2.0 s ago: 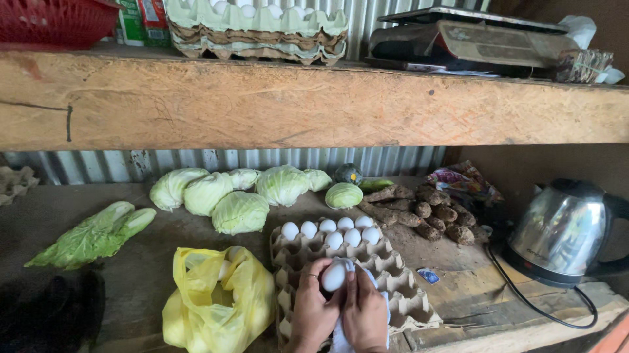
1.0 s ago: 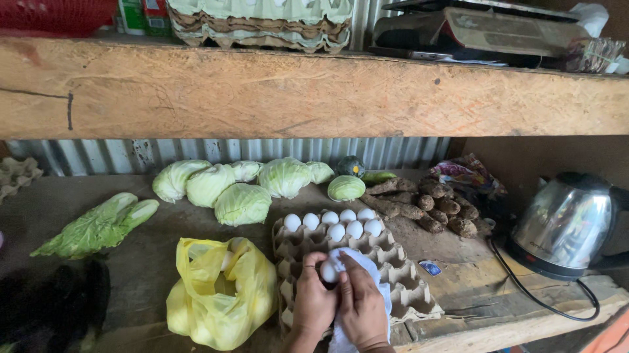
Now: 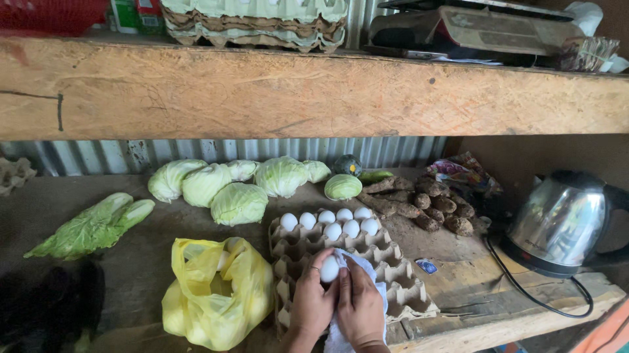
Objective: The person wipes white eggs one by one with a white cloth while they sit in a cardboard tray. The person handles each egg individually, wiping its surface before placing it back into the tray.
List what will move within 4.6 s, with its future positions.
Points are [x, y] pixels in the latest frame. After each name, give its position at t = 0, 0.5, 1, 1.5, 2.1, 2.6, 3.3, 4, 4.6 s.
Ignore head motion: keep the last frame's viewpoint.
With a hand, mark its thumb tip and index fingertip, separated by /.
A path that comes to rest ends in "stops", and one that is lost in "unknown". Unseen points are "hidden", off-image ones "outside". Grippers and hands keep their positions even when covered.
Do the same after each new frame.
white cloth: [361, 292] [359, 293] [358, 294] [360, 295] [358, 295] [361, 295] [356, 300] [357, 295] [352, 302]
right hand: [345, 271]/[347, 259] [339, 269]/[342, 253] [346, 269]/[347, 255] [345, 268]/[344, 261] [343, 268]/[344, 257] [342, 270]/[339, 255] [348, 265]/[347, 258] [339, 268]/[335, 252] [347, 266]/[345, 265]

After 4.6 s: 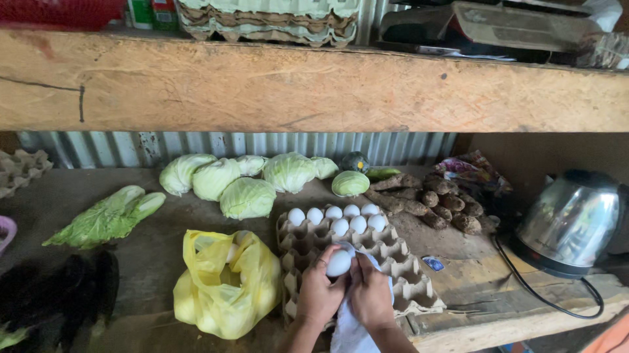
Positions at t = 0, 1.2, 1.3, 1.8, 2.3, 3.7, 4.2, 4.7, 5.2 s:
white cloth: [359, 297] [361, 284] [361, 283] [365, 279] [363, 284] [361, 289] stops
left hand: [350, 270]/[344, 244] [341, 272]/[329, 244] [340, 271]/[329, 243] [341, 271]/[336, 250] [347, 276]/[342, 260] [339, 276]/[343, 276] [344, 274]/[338, 260] [348, 274]/[344, 261] [347, 274]/[344, 259]
right hand: [355, 261]/[353, 261] [341, 269]/[348, 253] [338, 273]/[347, 255] [343, 276]/[342, 259] [349, 275]/[349, 261] [341, 279]/[341, 260] [345, 273]/[348, 265] [351, 267]/[351, 266] [351, 268]/[350, 263]

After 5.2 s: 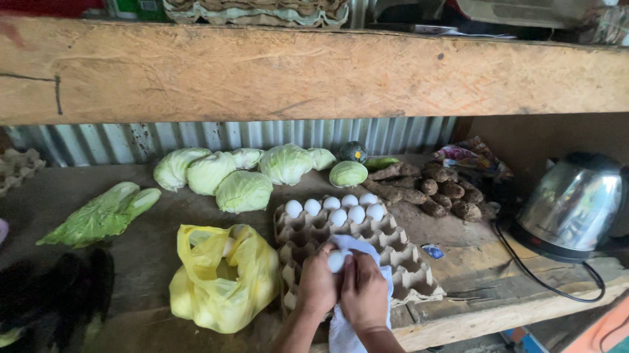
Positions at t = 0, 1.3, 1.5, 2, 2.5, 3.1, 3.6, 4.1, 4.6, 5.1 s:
white egg: [335, 261] [334, 262] [333, 262] [336, 260] hidden hidden [332, 260] [336, 255] [341, 249] [342, 255]
white cloth: [361, 282] [362, 281] [361, 282] [361, 280] [361, 280] [363, 280] [354, 279] [362, 279] [352, 289] [353, 295]
left hand: [343, 267]/[341, 251] [343, 265]/[337, 253] [342, 266]/[337, 256] [342, 262]/[337, 250] [340, 262]/[342, 262] [337, 259]/[339, 256] [342, 271]/[324, 248] [345, 264]/[336, 245] [350, 260]/[331, 242] [350, 267]/[342, 240]
right hand: [347, 261]/[346, 255] [344, 265]/[342, 254] [347, 264]/[345, 252] [346, 265]/[344, 252] [339, 265]/[335, 253] [340, 264]/[337, 255] [366, 256]/[365, 251] [344, 254]/[342, 241] [360, 251]/[357, 243] [357, 249]/[352, 252]

